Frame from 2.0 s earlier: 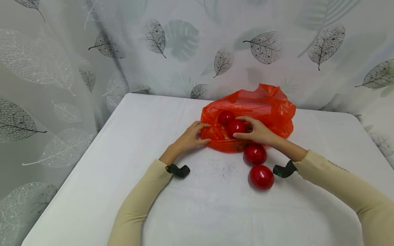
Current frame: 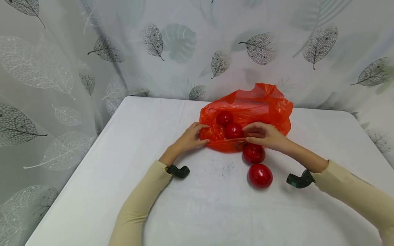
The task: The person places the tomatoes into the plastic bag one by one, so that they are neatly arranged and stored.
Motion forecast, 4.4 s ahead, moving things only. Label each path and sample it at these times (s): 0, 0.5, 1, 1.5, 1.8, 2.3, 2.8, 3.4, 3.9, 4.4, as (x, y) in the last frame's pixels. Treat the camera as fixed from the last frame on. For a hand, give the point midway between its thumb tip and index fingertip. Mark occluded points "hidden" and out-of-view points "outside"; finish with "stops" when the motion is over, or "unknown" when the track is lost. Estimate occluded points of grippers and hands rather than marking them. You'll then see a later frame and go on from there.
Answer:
red tomato: (260, 176) (260, 176) (260, 176) (260, 176) (260, 176) (260, 176) (259, 176) (262, 176) (268, 164) (266, 143)
right hand: (247, 135) (255, 138) (262, 153) (265, 165) (265, 173) (261, 176) (261, 176) (264, 174) (271, 162) (269, 140)

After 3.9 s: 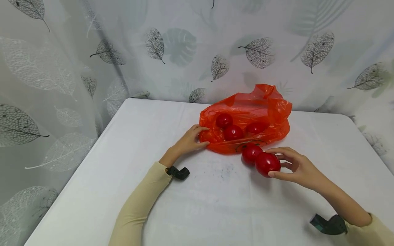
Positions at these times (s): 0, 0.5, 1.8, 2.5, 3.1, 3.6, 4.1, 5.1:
red tomato: (268, 165) (265, 144) (250, 121) (244, 114) (242, 115) (243, 118) stops
right hand: (270, 163) (268, 142) (254, 116) (248, 109) (244, 110) (243, 114) (242, 115) (244, 120)

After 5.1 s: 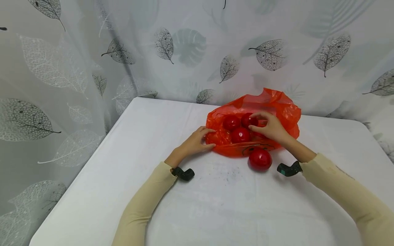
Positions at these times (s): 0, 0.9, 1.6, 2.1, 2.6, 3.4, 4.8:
red tomato: (260, 160) (260, 160) (260, 160) (259, 159) (259, 159) (258, 154) (266, 120)
right hand: (252, 122) (255, 136) (263, 151) (262, 157) (261, 159) (262, 153) (269, 117)

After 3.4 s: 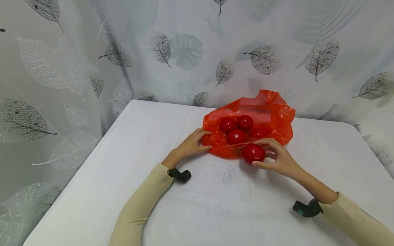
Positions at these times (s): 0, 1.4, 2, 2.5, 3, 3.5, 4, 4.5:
red tomato: (254, 154) (260, 122) (262, 119) (264, 119) (262, 121) stops
orange-red plastic bag: (249, 125) (248, 128) (248, 130) (246, 131) stops
right hand: (257, 153) (264, 119) (265, 115) (267, 114) (264, 116) stops

